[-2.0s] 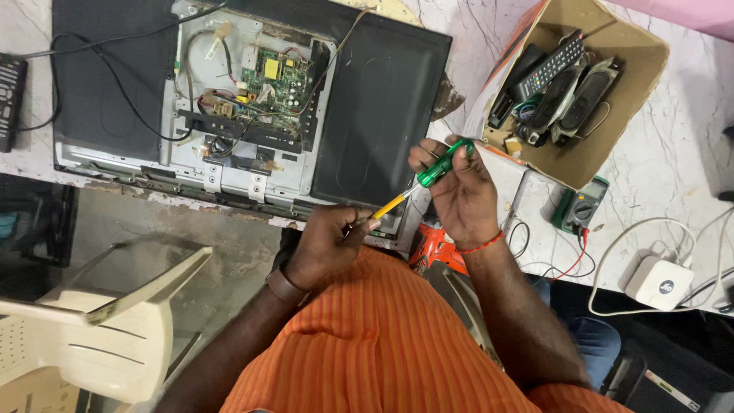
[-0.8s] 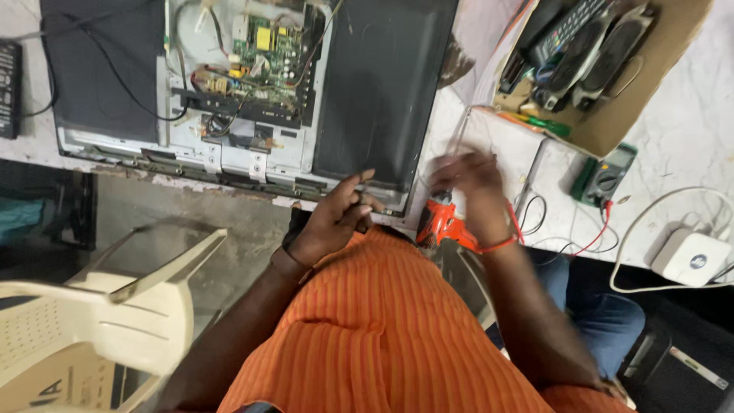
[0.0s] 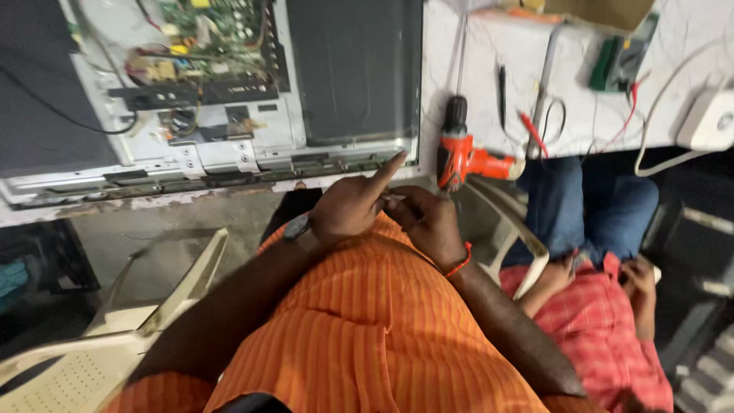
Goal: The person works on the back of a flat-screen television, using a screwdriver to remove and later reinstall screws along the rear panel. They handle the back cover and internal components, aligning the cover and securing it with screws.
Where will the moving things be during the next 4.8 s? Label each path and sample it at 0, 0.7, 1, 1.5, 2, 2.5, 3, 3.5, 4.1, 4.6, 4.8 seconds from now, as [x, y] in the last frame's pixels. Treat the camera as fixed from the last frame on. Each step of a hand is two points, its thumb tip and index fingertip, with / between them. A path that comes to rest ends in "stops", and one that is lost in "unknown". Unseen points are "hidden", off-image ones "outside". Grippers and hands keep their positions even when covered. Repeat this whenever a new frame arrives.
short metal screwdriver bit: [392, 200] [415, 168] [359, 189] [337, 179] [339, 177] [339, 175] [349, 172] [349, 176] [344, 165] [332, 172] [331, 166]
left hand: [382, 202]/[400, 150] [293, 215]/[297, 200] [312, 221]/[298, 226] [321, 198]/[318, 195] [321, 192]/[320, 192] [332, 172]/[343, 188] [344, 166]/[349, 180] [353, 170]/[355, 180] [327, 186]/[325, 181] [337, 175]/[335, 163] [335, 173]/[333, 162]
right hand: [394, 206]/[394, 197] [417, 172]/[422, 166] [360, 192]/[361, 185] [339, 185]/[340, 177] [340, 181]/[342, 173] [338, 178]/[351, 184] [352, 189]/[354, 179] [341, 187]/[358, 186] [350, 183]/[339, 166] [333, 180]/[329, 155] [320, 175]/[335, 163]

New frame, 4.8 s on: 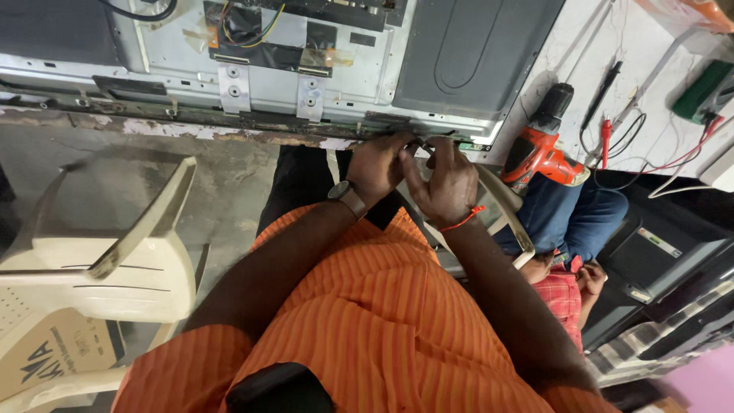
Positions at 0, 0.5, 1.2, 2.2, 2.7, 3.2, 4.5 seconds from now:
short metal screwdriver bit: [423, 147] [418, 142] [421, 142] [420, 145] [434, 150] [481, 149] [566, 65]
left hand: [415, 151]/[415, 137] [411, 150]/[411, 136] [411, 152]/[411, 136] [412, 147]/[407, 131] [413, 140]/[407, 129] [410, 147]/[410, 142] [537, 60]/outside
right hand: [407, 153]/[428, 143] [424, 159]/[418, 143] [417, 150]/[426, 134] [417, 146]/[420, 137] [422, 147]/[428, 138] [467, 153]/[473, 141] [564, 64]/[570, 57]

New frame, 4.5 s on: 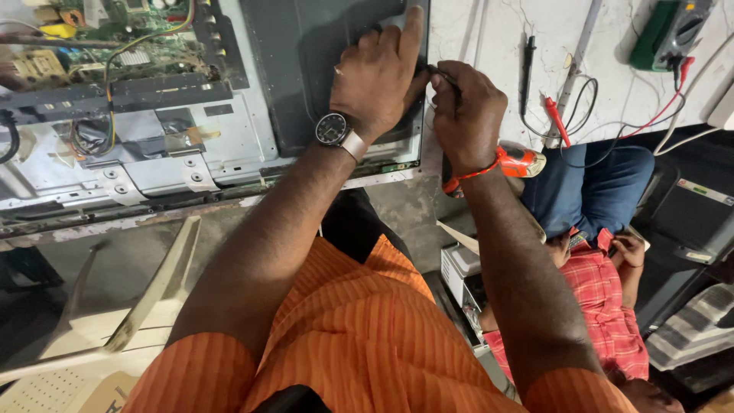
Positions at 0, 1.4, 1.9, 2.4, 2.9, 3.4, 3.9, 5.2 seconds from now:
short metal screwdriver bit: [443, 76] [431, 59] [454, 53] [465, 78] [443, 55] [451, 58] [444, 57] [453, 56]
left hand: [424, 76]/[412, 6] [417, 63]/[414, 31] [398, 131]/[386, 90] [245, 229]/[234, 212] [244, 229]/[233, 214] [246, 231]/[236, 215] [252, 228]/[241, 210] [252, 221]/[241, 203]
right hand: [441, 75]/[443, 67] [451, 81]/[451, 71] [453, 51]/[454, 71] [472, 64]/[467, 89] [461, 86]/[463, 68] [452, 69]/[468, 71] [451, 68]/[451, 56] [451, 64]/[460, 55]

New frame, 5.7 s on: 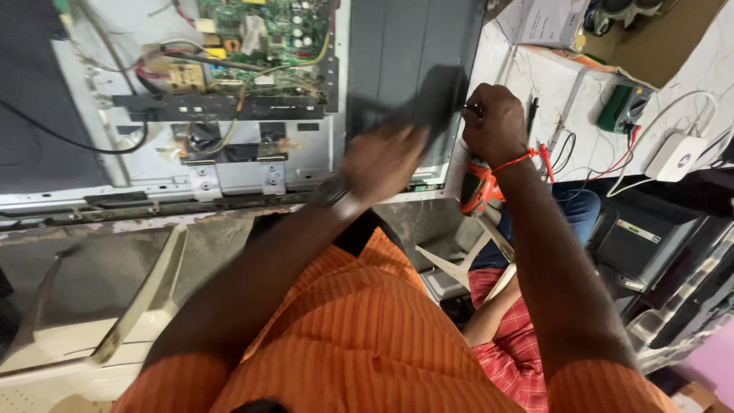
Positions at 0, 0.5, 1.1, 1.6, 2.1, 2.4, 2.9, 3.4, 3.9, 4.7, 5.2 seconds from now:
short metal screwdriver bit: [474, 109] [469, 117] [512, 38] [494, 13] [484, 5] [474, 9] [468, 14] [463, 15] [457, 16] [466, 15] [469, 15]
left hand: [417, 159]/[420, 132] [451, 114]/[448, 115] [467, 109]/[461, 106] [402, 102]/[409, 100] [402, 105]/[408, 101] [401, 103]/[404, 101] [397, 102]/[397, 102] [389, 102]/[391, 103] [391, 99]/[393, 99] [414, 75]/[415, 67] [416, 73]/[418, 68]
right hand: [466, 112]/[473, 107] [470, 124]/[471, 116] [508, 38]/[511, 31] [494, 16]/[494, 8] [484, 5]/[496, 6] [477, 19]/[483, 27] [476, 28]/[473, 31] [476, 41]/[482, 32] [460, 19]/[473, 1] [468, 16]/[480, 14] [468, 25]/[473, 10]

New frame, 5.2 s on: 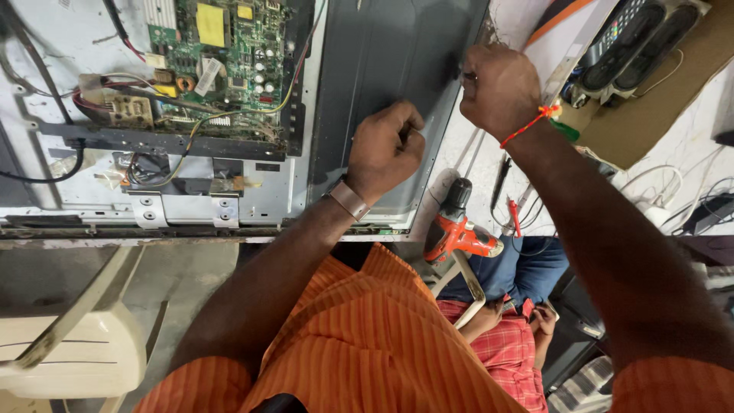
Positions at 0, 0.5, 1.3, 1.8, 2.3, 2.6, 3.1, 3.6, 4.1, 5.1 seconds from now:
short metal screwdriver bit: [469, 76] [469, 75] [483, 74] [509, 63] outside outside outside outside outside outside
left hand: [414, 131]/[416, 126] [432, 129]/[432, 113] [458, 80]/[450, 82] [460, 80]/[454, 77] [469, 72]/[455, 74] [394, 76]/[390, 87] [363, 81]/[368, 87] [349, 81]/[353, 83] [346, 86]/[349, 87] [350, 89]/[360, 86]
right hand: [468, 84]/[473, 72] [471, 86]/[479, 73] [479, 77]/[486, 68] [513, 66]/[514, 49] outside outside outside outside outside outside

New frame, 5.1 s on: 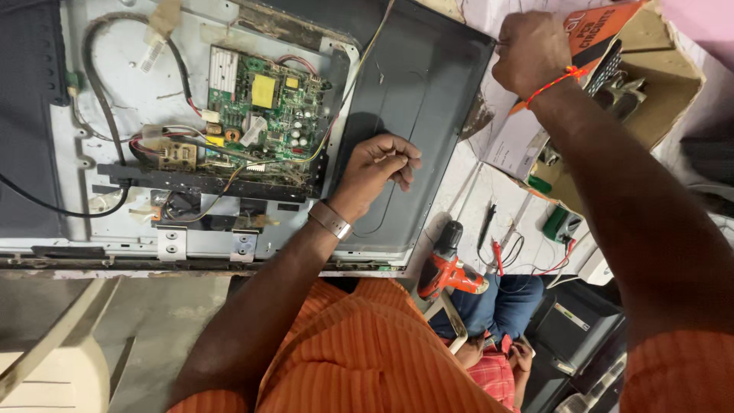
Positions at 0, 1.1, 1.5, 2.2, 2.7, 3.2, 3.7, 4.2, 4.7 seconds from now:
short metal screwdriver bit: [499, 44] [528, 50] [539, 49] [487, 9] [453, 9] [431, 6] [428, 14] [426, 22] [411, 12]
left hand: [404, 157]/[414, 156] [518, 45]/[515, 38] [516, 39]/[513, 41] [429, 115]/[431, 109] [395, 162]/[400, 151] [386, 161]/[391, 159] [385, 160]/[389, 159] stops
right hand: [502, 55]/[509, 51] [532, 49]/[538, 46] [538, 51]/[544, 46] [479, 12]/outside [453, 8]/outside outside/[443, 13] [433, 32]/[452, 26] [435, 22]/[435, 36] [440, 33]/[440, 23]

